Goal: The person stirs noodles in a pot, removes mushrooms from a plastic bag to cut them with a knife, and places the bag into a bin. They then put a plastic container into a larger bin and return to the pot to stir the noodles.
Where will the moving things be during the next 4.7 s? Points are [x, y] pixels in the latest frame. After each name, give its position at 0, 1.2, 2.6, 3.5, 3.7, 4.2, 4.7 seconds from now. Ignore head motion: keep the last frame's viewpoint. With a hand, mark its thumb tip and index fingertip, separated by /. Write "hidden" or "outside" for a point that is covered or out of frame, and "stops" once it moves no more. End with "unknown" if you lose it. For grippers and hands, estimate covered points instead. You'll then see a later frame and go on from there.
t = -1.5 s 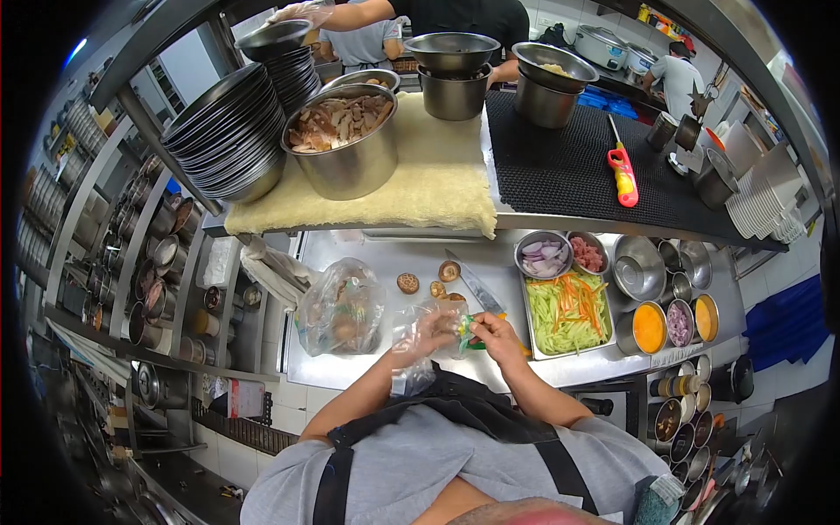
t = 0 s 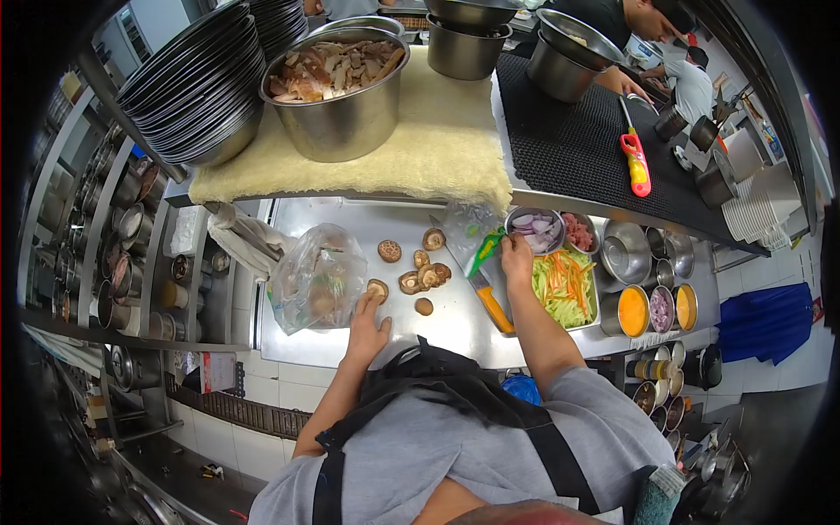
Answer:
clear mushroom packet with green top: hidden [314, 283] [310, 277] [237, 290] [282, 317] [327, 341] [352, 308]
large translucent plastic bag: [319, 278] [302, 277] [318, 269] [286, 251] stops
left hand: [386, 317]/[379, 293] [349, 312]/[362, 308] [334, 247]/[326, 219] [236, 277]/[236, 249] [281, 277]/[282, 274] [339, 301]/[339, 295] [349, 265]/[347, 259]
right hand: [503, 233]/[506, 238] [341, 297]/[348, 285] [342, 308]/[352, 317] [326, 321]/[339, 291] [317, 329]/[339, 294] [392, 352]/[409, 338] [484, 317]/[492, 289]

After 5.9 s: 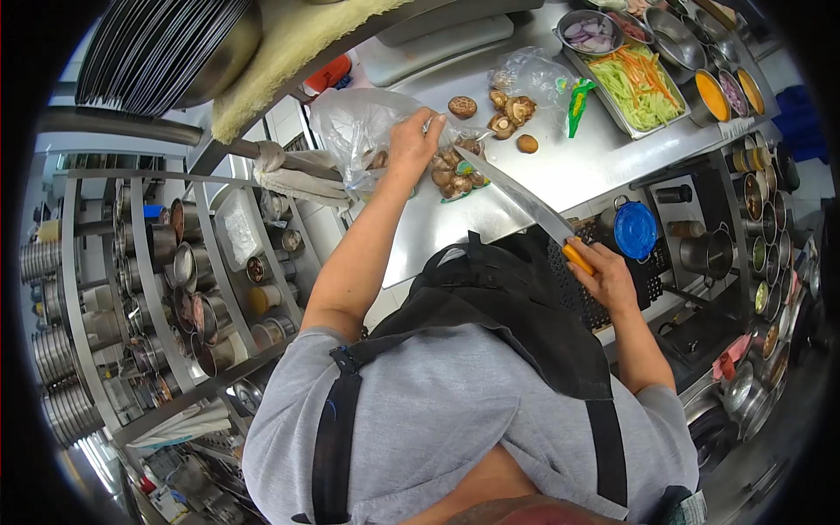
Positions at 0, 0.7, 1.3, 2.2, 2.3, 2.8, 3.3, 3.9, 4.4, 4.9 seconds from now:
clear mushroom packet with green top: [458, 168] [462, 162] [452, 170] [452, 140] [451, 143] [455, 154] [448, 160] [476, 158] [466, 179] [483, 129]
large knife with orange handle: [535, 210] [532, 198] [581, 174] [578, 124] [583, 131] stops
left hand: [444, 116]/[436, 117] [463, 123]/[458, 124] [451, 120]/[445, 119] [420, 96]/[422, 103] [421, 95]/[424, 102] [440, 99]/[441, 104] [415, 94]/[415, 99] [423, 114]/[417, 107] [446, 217]/[424, 196] [463, 128]/[463, 118]
right hand: [574, 263]/[573, 236] [562, 249]/[560, 218] [604, 210]/[601, 192] [580, 146]/[584, 129] [550, 139]/[552, 119] [463, 147]/[466, 139] [469, 182]/[477, 177] [513, 169]/[519, 175] [483, 156]/[490, 165] [501, 113]/[512, 93]

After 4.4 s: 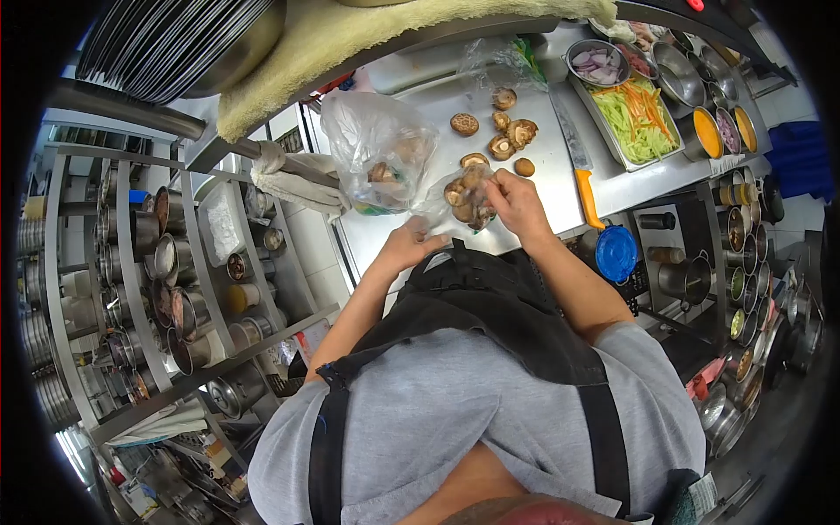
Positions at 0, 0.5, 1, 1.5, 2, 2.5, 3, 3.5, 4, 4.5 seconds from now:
clear mushroom packet with green top: [465, 199] [488, 152] [499, 136] [486, 106] [489, 106] [493, 85] [495, 97] [502, 79] [518, 90] [524, 76]
left hand: [442, 234]/[419, 211] [469, 149]/[469, 138] [471, 119]/[470, 128] [464, 109]/[440, 104] [457, 100]/[450, 101] [447, 83]/[441, 85] [455, 87]/[445, 91] [484, 73]/[474, 72] [440, 125]/[434, 123] [447, 105]/[439, 99]
right hand: [486, 180]/[490, 188] [508, 139]/[521, 119] [521, 118]/[520, 109] [509, 100]/[501, 81] [518, 91]/[516, 87] [537, 69]/[533, 70] [530, 76]/[527, 75] [506, 86]/[498, 49] [529, 75]/[527, 68] [551, 59]/[543, 53]

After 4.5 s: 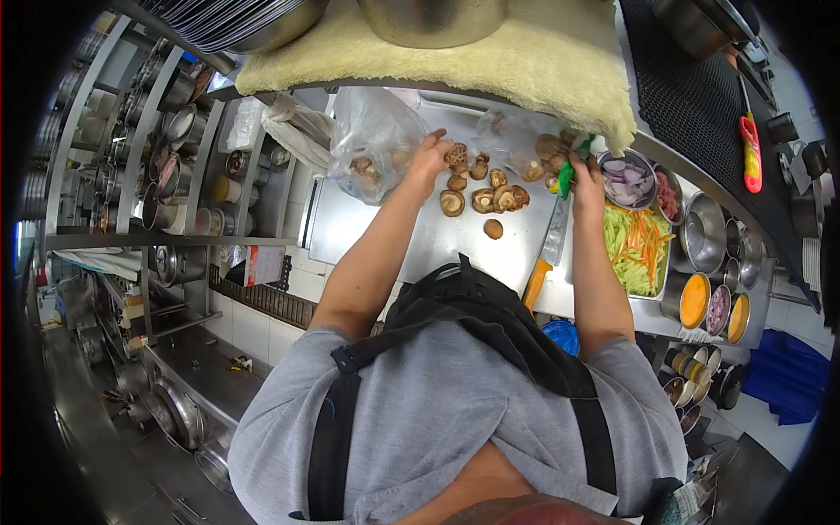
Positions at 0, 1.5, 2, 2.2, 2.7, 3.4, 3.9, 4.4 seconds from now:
clear mushroom packet with green top: [541, 152] [502, 187] [498, 186] [500, 187] [502, 176] [513, 156] [520, 143] [515, 141]
left hand: [452, 141]/[452, 131] [509, 194]/[514, 161] [498, 191]/[497, 162] [505, 199]/[505, 168] [486, 165]/[482, 150] [501, 136]/[501, 115] [503, 112]/[500, 99] [476, 111]/[469, 104]
right hand: [573, 151]/[575, 142] [539, 184]/[537, 185] [527, 180]/[530, 183] [525, 181]/[531, 181] [537, 165]/[538, 169] [521, 147]/[526, 143] [532, 166]/[549, 153] [555, 142]/[553, 136]

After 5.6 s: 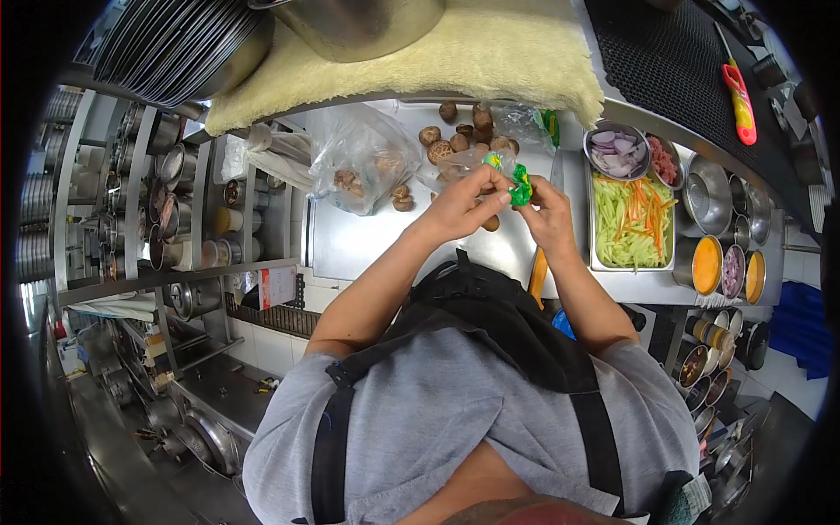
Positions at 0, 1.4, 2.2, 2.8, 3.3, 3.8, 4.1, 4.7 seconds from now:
clear mushroom packet with green top: [496, 177] [559, 130] [549, 139] stops
clear mushroom packet with green top: [362, 180] [362, 180] [319, 192] [242, 202] [353, 244] [375, 248] [357, 258] [376, 251]
large translucent plastic bag: [364, 157] [353, 150] [330, 162] [327, 169] [344, 186] stops
left hand: [504, 196]/[501, 188] [353, 176]/[355, 161] [323, 193]/[317, 172] [242, 199]/[230, 181] [294, 216]/[316, 172] [365, 196]/[367, 198] [373, 214]/[377, 215] [389, 229]/[389, 224]
right hand: [518, 195]/[518, 176] [579, 130]/[602, 112] [361, 202]/[349, 179] [365, 201]/[361, 176] [357, 262]/[386, 208] [393, 262]/[414, 237] [393, 252]/[402, 230] [428, 228]/[434, 221]

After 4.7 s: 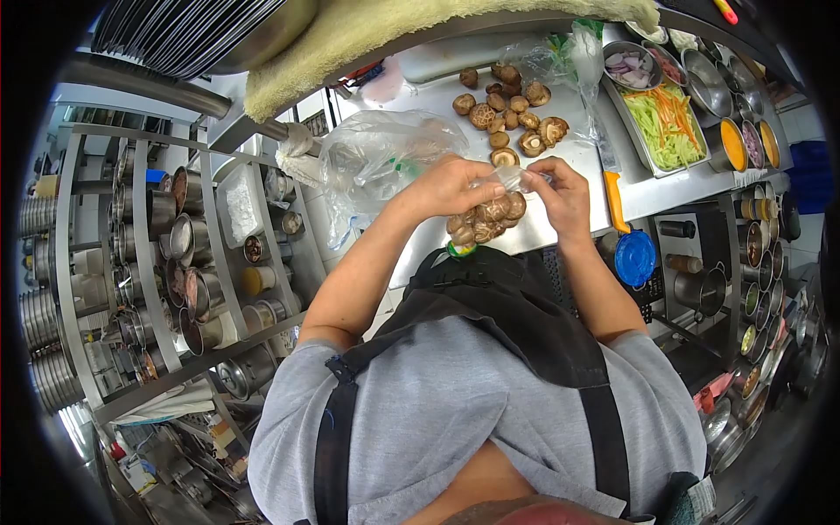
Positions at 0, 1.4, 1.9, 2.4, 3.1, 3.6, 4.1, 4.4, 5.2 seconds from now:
clear mushroom packet with green top: [486, 213] [426, 97] [422, 102] [428, 109] [439, 113] [454, 116] [454, 113] [436, 112] [501, 154]
large knife with orange handle: [609, 164] [548, 175] [519, 143] [517, 131] [494, 124] [481, 111] [524, 115] [597, 150] [605, 157]
left hand: [496, 182]/[488, 180] [415, 68]/[413, 66] [423, 65]/[421, 62] [434, 74]/[433, 71] [443, 78]/[441, 73] [461, 90]/[460, 84] [449, 81]/[448, 75] [431, 63]/[429, 59] [516, 87]/[513, 88]
right hand: [531, 170]/[532, 163] [569, 221]/[578, 197] [550, 179]/[549, 152] [549, 164]/[546, 138] [519, 147]/[518, 134] [495, 129]/[498, 125] [553, 139]/[550, 126] [604, 175]/[605, 163] [513, 141]/[519, 121]

